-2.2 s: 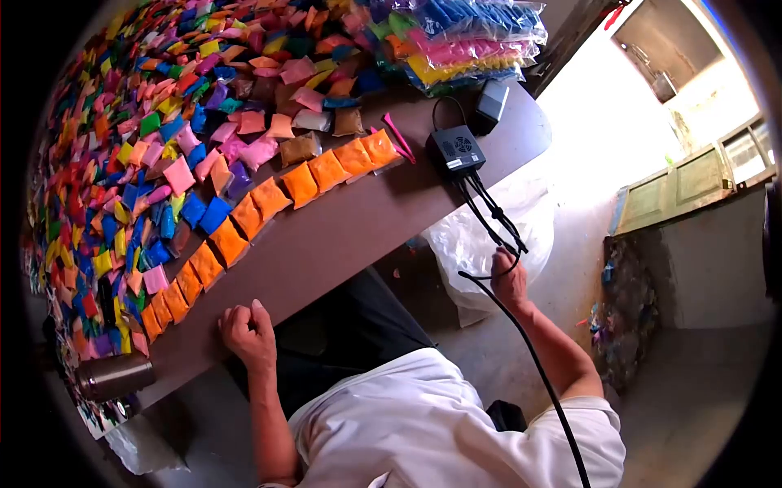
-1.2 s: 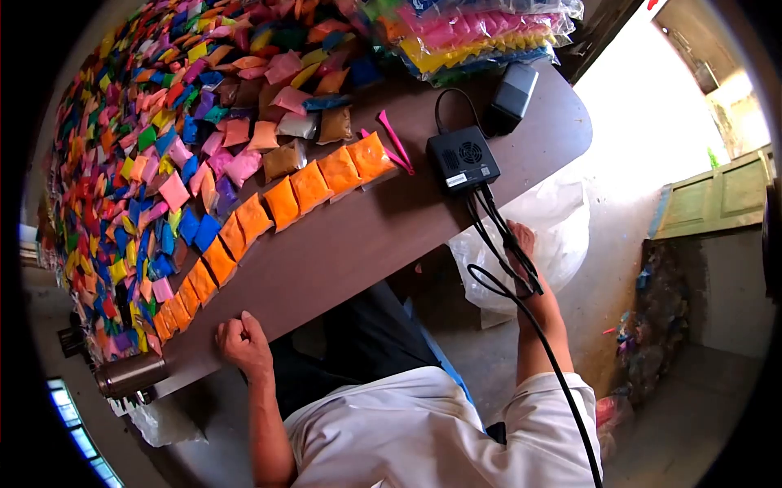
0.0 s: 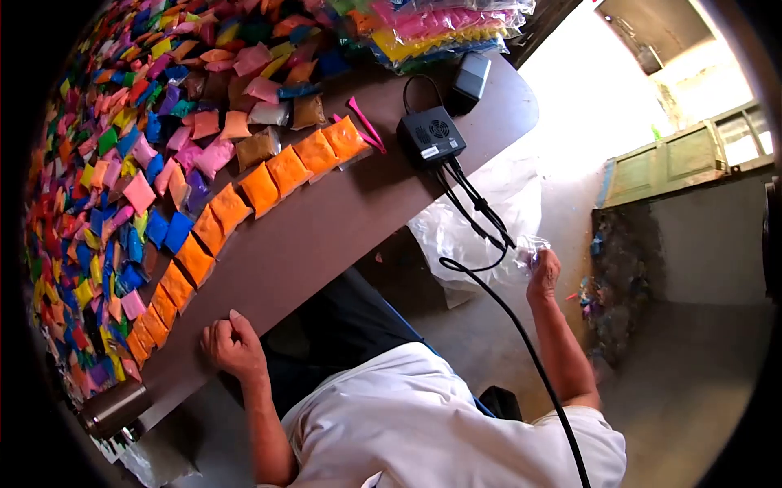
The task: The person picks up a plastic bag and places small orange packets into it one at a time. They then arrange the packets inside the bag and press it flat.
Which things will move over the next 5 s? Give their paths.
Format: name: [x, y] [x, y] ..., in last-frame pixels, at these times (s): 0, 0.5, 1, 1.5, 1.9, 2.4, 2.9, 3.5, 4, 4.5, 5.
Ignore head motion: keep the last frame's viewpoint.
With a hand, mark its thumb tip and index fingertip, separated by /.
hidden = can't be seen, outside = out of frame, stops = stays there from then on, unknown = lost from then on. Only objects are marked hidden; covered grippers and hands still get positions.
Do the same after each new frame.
clear plastic bag: [529, 253] [418, 354] [298, 393] [274, 403] [245, 410] [254, 414] [262, 407] [256, 402] [248, 392] [265, 390] [299, 366]
left hand: [231, 308]/[237, 328] [258, 354]/[259, 368] [217, 399]/[253, 393] [219, 420]/[232, 417] [206, 430]/[226, 432] [210, 441]/[230, 438] [211, 435]/[234, 436] [212, 435]/[233, 437] [211, 430]/[235, 431] [214, 427]/[235, 428] [256, 413]/[265, 414]
right hand: [541, 247]/[535, 256] [427, 335]/[419, 346] [300, 351]/[280, 349] [327, 320]/[310, 323] [305, 367]/[263, 305] [289, 376]/[255, 324] [304, 350]/[290, 321] [280, 353]/[286, 311] [270, 363]/[273, 323] [312, 306]/[304, 299] [281, 283]/[274, 278]

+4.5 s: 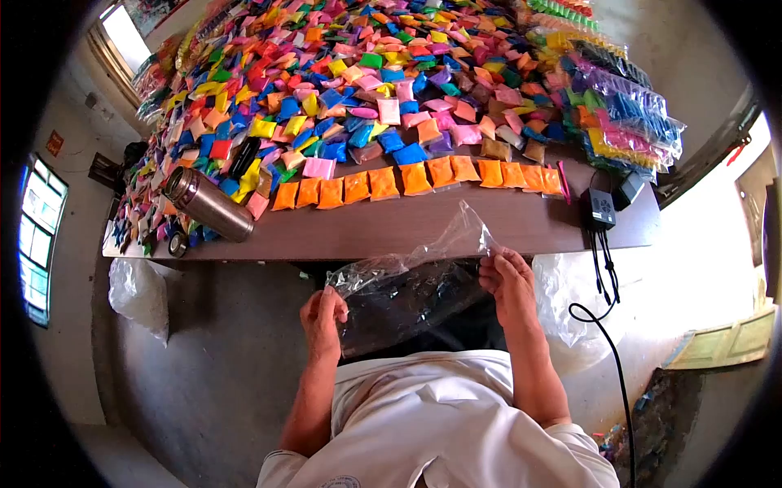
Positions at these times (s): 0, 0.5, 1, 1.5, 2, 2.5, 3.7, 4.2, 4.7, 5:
clear plastic bag: [413, 287] [493, 264] [438, 288] [442, 307] [417, 286] [417, 284] [416, 240] [415, 228] [445, 225] [444, 230]
left hand: [327, 285]/[338, 304] [370, 306]/[369, 317] [390, 284]/[392, 274] [401, 281]/[404, 287] [380, 277]/[391, 291] [372, 273]/[387, 287] [358, 239]/[366, 249] [364, 218]/[374, 227] [374, 217]/[380, 225] [372, 217]/[377, 224]
right hand: [500, 252]/[493, 246] [540, 199]/[529, 199] [432, 247]/[436, 242] [409, 264]/[415, 263] [429, 318]/[433, 302] [438, 318]/[448, 289] [393, 287]/[378, 263] [430, 257]/[427, 248] [400, 262]/[395, 249] [386, 260]/[377, 250]

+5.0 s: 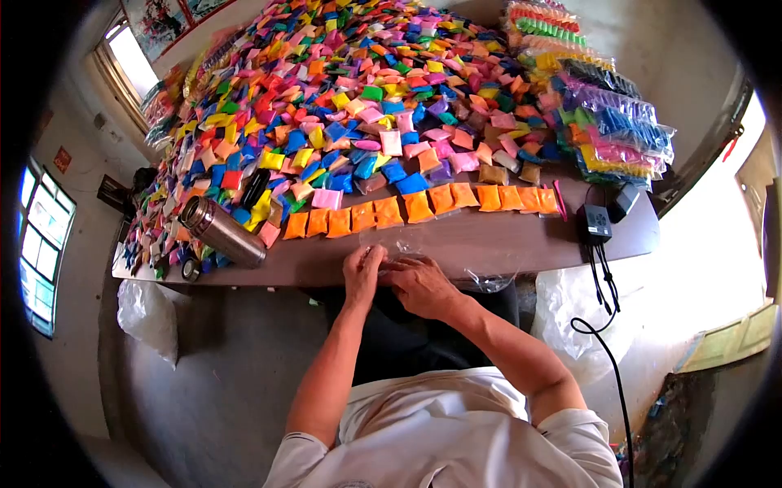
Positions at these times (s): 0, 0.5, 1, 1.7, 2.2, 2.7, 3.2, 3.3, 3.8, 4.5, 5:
clear plastic bag: [446, 254] [427, 253] [440, 247] [438, 246] [435, 250] [441, 253] [439, 261] [437, 251] stops
right hand: [393, 283]/[384, 275] [458, 281]/[471, 264] [418, 293]/[411, 266] [409, 287]/[405, 270] [471, 257]/[476, 245] [392, 291]/[386, 276] [396, 289]/[390, 281] [398, 280]/[395, 276] [402, 281]/[399, 273] [548, 212]/[555, 191] [549, 208]/[552, 191]

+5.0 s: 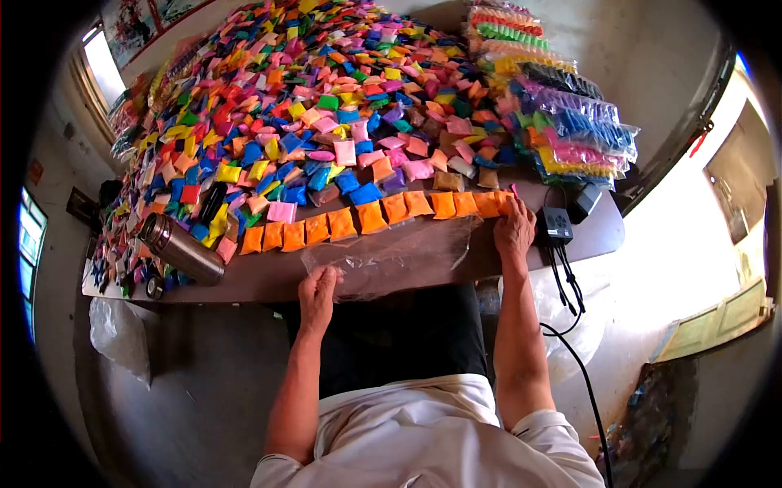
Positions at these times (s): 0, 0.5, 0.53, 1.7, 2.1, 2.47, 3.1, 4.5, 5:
small orange packet: [503, 201] [502, 199] [501, 199] [490, 193] [489, 193] [493, 196] [474, 222] [344, 279] [340, 281]
small orange packet: [486, 204] [486, 204] [486, 204] [486, 204] [482, 194] [488, 205] [472, 228] [350, 280] [346, 283]
right hand: [507, 213]/[509, 196] [505, 212]/[505, 195] [505, 211]/[505, 195] [490, 213]/[490, 187] [496, 204]/[497, 188] [509, 195]/[506, 198] [473, 212]/[487, 220] [349, 289]/[351, 265] [344, 285]/[353, 271]

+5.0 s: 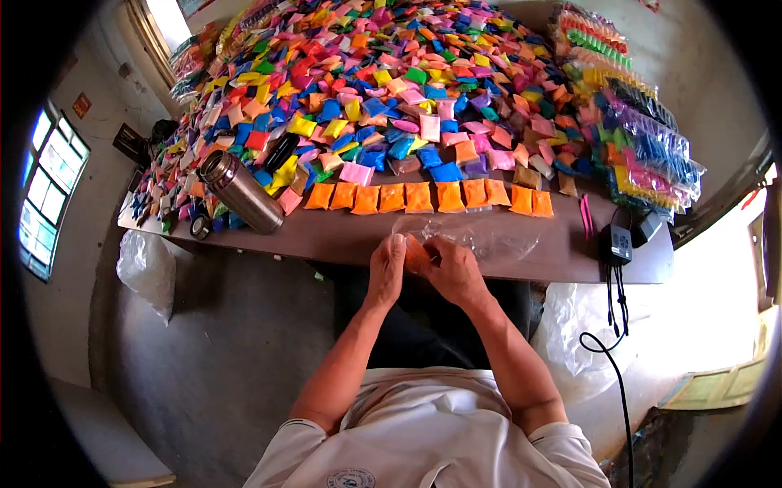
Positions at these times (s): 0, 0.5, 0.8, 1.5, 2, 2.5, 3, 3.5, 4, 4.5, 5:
clear plastic bag: [470, 240] [470, 250] [471, 251] [444, 249] [450, 246] [449, 247] [440, 247] [447, 238] [451, 237] [437, 243] [448, 245]
small orange packet: [415, 254] [408, 262] [408, 265] [388, 257] stops
small orange packet: [419, 257] [410, 264] [410, 267] [392, 261] [393, 261] [393, 261] [392, 260] [393, 258] stops
small orange packet: [541, 204] [541, 204] [541, 204] [541, 204] [551, 196] [529, 194] [575, 199] [416, 243] [401, 249] stops
small orange packet: [520, 200] [520, 200] [520, 200] [520, 200] [520, 200] [520, 200] [569, 206] [412, 247] [410, 249] stops
left hand: [399, 232]/[411, 238] [403, 234]/[409, 242] [403, 234]/[408, 242] [381, 227]/[389, 237] [382, 227]/[389, 237] [383, 227]/[389, 237] [381, 228]/[389, 238] [379, 226]/[388, 236] [381, 227]/[383, 240] [388, 229]/[392, 228] [387, 230]/[390, 235]
right hand: [416, 259]/[427, 246] [418, 266]/[418, 259] [414, 263]/[414, 259] [565, 209]/[572, 194] [556, 206]/[557, 193] [525, 210]/[529, 182] [583, 208]/[582, 206] [417, 249]/[433, 239] [417, 258]/[421, 248] [450, 259]/[451, 246] [513, 201]/[505, 178]

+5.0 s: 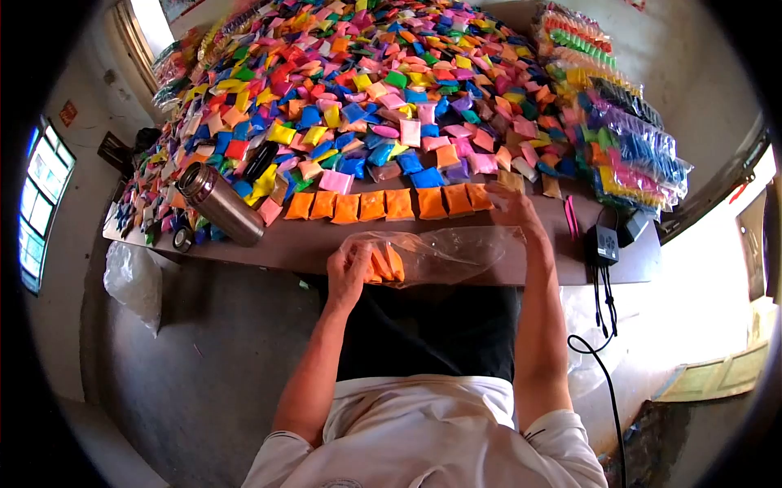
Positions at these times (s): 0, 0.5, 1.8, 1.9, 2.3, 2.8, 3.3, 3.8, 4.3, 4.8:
clear plastic bag: [430, 254] [429, 255] [420, 247] [415, 253] [414, 252] [418, 243] [422, 244] [428, 242] [423, 248] [424, 250]
small orange packet: [479, 196] [476, 197] [437, 239] [432, 243] [425, 260] [436, 239] [419, 244] [415, 256] stops
small orange packet: [457, 199] [457, 199] [423, 250] [417, 251] [413, 272] [423, 255] [411, 257] [407, 260] stops
right hand: [495, 206]/[487, 182] [474, 197]/[471, 179] [439, 254]/[444, 231] [434, 253]/[440, 229] [432, 270]/[432, 246] [439, 250]/[444, 227] [416, 255]/[424, 229] [417, 269]/[421, 247] [416, 271]/[426, 253] [464, 156]/[465, 146]

